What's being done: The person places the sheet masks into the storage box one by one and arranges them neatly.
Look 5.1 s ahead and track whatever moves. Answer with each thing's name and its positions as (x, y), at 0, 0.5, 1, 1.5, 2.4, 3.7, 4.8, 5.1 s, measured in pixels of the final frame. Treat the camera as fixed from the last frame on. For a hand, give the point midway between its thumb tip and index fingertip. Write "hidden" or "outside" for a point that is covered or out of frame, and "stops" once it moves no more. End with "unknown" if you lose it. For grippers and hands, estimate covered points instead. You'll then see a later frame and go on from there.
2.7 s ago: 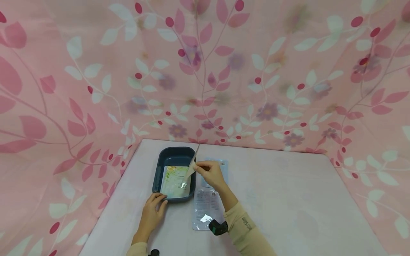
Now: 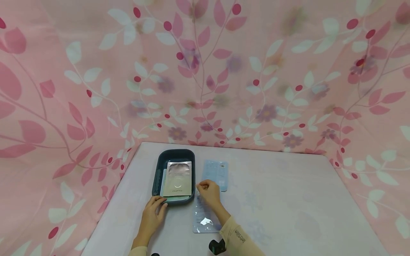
pale lavender sheet mask packet: (205, 213) (205, 213) (205, 213) (207, 212) (207, 212) (215, 206) (211, 180) (207, 178)
right hand: (197, 187) (216, 201) (221, 217) (220, 219) (218, 222) (227, 211) (224, 188) (220, 186)

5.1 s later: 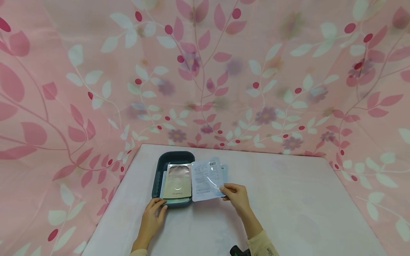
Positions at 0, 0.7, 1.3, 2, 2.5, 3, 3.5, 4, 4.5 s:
pale lavender sheet mask packet: (208, 180) (193, 179) (183, 182) (180, 184) (179, 184) (178, 184) (174, 187) stops
right hand: (220, 188) (205, 186) (195, 188) (188, 189) (188, 189) (187, 189) (187, 190) (198, 186) (228, 184)

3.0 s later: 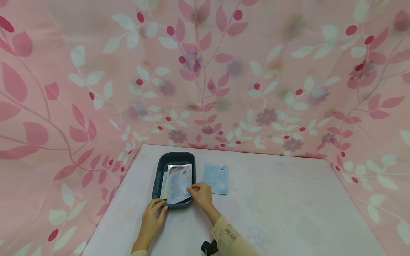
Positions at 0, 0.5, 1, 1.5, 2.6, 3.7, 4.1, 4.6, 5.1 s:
right hand: (187, 189) (188, 191) (198, 186) (228, 185) (223, 193) (224, 191) (224, 193) (224, 192) (225, 188)

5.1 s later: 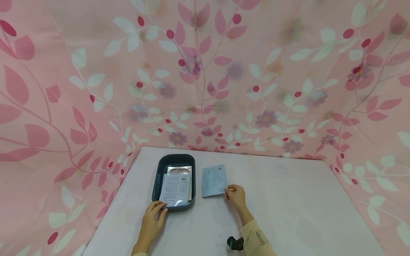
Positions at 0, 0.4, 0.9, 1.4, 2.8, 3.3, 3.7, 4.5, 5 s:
light blue sheet mask packet: (214, 181) (214, 181) (213, 178) (208, 167) (187, 176) (184, 182) (184, 182) (179, 184) (178, 184)
right hand: (224, 190) (224, 192) (223, 187) (219, 177) (198, 185) (195, 190) (193, 189) (188, 192) (188, 193)

